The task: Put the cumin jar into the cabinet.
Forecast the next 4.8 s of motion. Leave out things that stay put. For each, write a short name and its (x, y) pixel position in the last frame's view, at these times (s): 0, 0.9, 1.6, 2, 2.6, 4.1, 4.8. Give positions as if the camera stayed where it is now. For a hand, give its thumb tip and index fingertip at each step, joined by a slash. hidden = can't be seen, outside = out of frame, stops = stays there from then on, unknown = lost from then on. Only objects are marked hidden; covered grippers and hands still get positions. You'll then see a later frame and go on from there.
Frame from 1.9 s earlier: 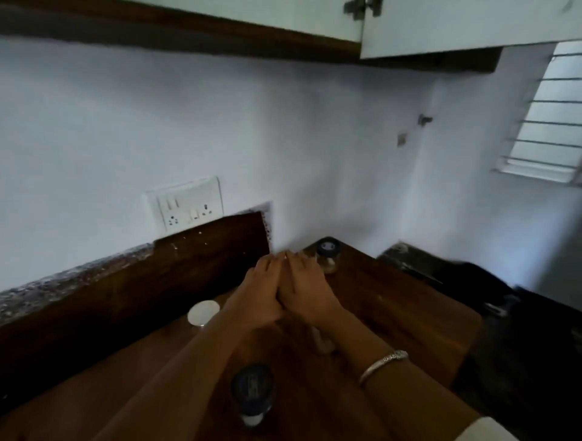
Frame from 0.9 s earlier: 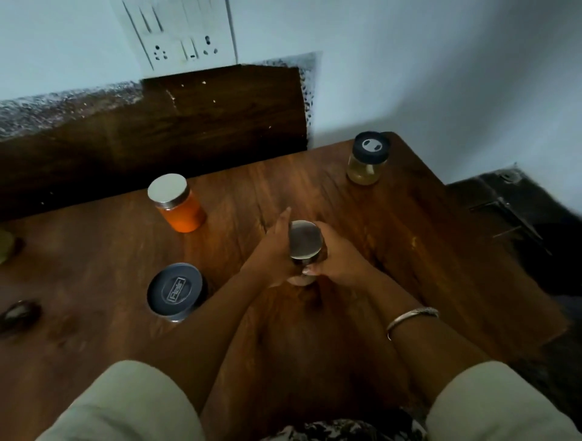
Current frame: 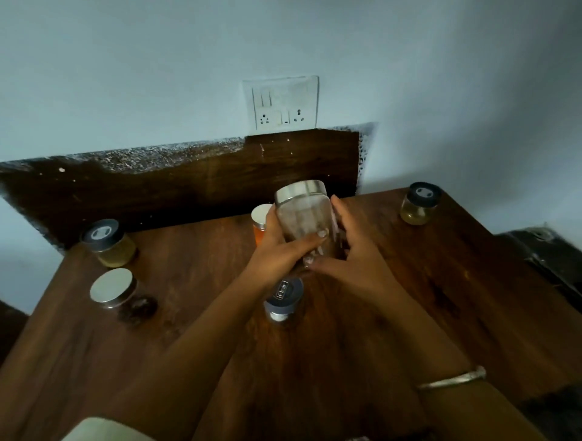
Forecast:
steel-lidded jar labeled Cinnamon: (309, 223) (290, 215) (280, 205) (271, 159) outside outside outside
left hand: (321, 234)/(296, 202) (291, 248)/(258, 186) (286, 248)/(240, 166) (269, 206)/(225, 132) outside outside outside
right hand: (302, 256)/(330, 193) (289, 247)/(307, 181) (288, 245)/(314, 172) (277, 204)/(305, 122) outside outside outside

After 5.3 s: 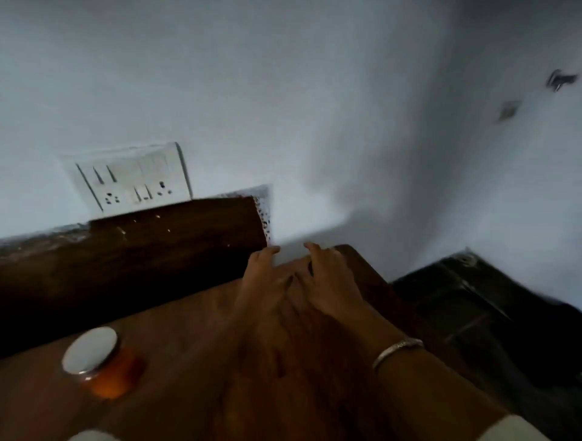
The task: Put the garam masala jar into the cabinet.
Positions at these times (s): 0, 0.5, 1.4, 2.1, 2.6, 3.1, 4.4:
gray-lidded garam masala jar: hidden (323, 280) (296, 305) outside outside hidden hidden
left hand: (291, 272)/(278, 246) (316, 291)/(310, 272) (308, 322)/(269, 276) outside outside outside unknown
right hand: (294, 267)/(307, 240) (313, 296)/(340, 259) (272, 313)/(316, 285) outside/(27, 402) outside unknown

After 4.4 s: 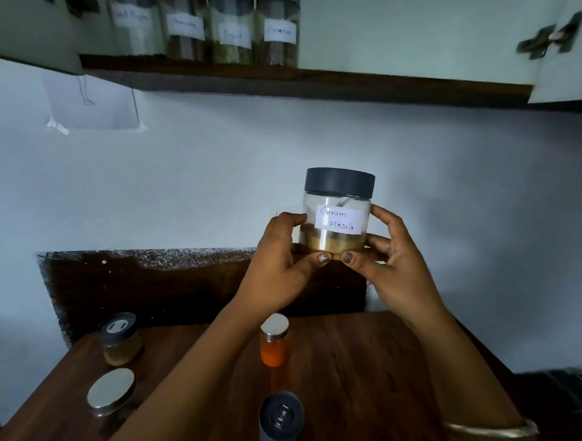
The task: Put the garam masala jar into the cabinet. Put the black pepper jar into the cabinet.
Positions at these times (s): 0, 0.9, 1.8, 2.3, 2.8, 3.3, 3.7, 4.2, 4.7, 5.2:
gray-lidded garam masala jar: (336, 213) (348, 30) (323, 36) stops
gray-lidded black pepper jar: (281, 420) (281, 420) (281, 420) (281, 420) (281, 420) (281, 420) (282, 421) (287, 374) (279, 353) (291, 345)
left hand: (327, 255)/(312, 215) (330, 72)/(327, 23) (330, 79)/(326, 56) (317, 150)/(315, 96) (311, 301)/(303, 255) outside/(276, 373) (279, 434)/(258, 372) (267, 360)/(271, 343) (286, 352)/(259, 335) (282, 360)/(263, 326)
right hand: (339, 255)/(363, 207) (348, 60)/(365, 41) (329, 70)/(342, 64) (310, 140)/(327, 96) (301, 287)/(308, 258) (279, 430)/(289, 375) (279, 425)/(288, 376) (287, 369)/(299, 332) (280, 361)/(298, 318) (286, 351)/(312, 315)

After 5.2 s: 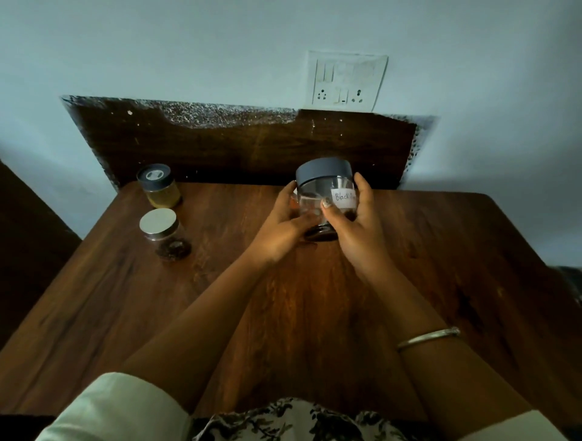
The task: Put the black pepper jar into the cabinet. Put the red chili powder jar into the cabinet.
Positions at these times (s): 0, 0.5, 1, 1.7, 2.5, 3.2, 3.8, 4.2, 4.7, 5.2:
gray-lidded black pepper jar: (326, 198) (327, 191) (326, 182) (391, 99) outside outside outside outside stops
left hand: (317, 209)/(298, 178) (319, 215)/(305, 177) (316, 217)/(290, 156) (361, 151)/(342, 66) outside outside outside outside (338, 123)/(327, 88) (309, 207)/(287, 179)
right hand: (322, 201)/(352, 172) (323, 220)/(337, 176) (328, 219)/(354, 162) (372, 162)/(423, 83) outside outside outside outside (332, 113)/(341, 84) (303, 210)/(313, 182)

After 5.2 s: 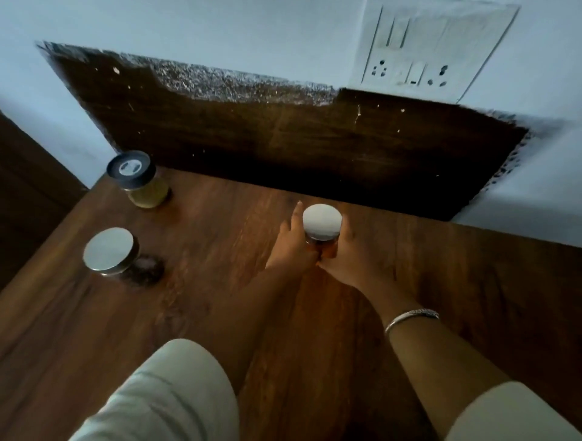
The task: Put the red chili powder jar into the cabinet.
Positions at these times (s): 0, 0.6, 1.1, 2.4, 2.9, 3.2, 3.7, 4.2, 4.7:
steel-lidded red chili powder jar: (322, 233) (322, 242) (346, 257) (419, 282) (467, 311) (575, 290) hidden hidden hidden
left hand: (323, 249)/(299, 202) (308, 233)/(291, 204) (370, 313)/(321, 230) outside/(398, 290) outside/(475, 321) unknown
right hand: (314, 255)/(337, 212) (317, 241)/(342, 207) (331, 330)/(399, 232) outside/(541, 325) outside unknown

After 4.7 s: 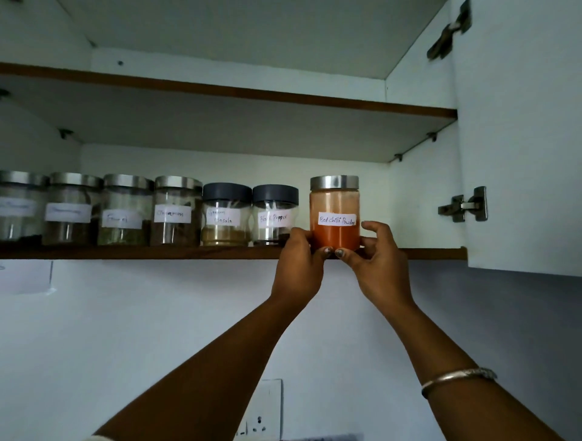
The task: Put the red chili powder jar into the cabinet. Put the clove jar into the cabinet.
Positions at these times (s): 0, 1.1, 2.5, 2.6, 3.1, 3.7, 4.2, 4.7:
steel-lidded red chili powder jar: (335, 215) (319, 215) hidden hidden hidden hidden hidden hidden
left hand: (330, 246)/(316, 235) (325, 267)/(307, 234) outside outside outside outside outside outside
right hand: (333, 248)/(357, 224) (320, 259)/(341, 232) outside outside outside outside outside outside

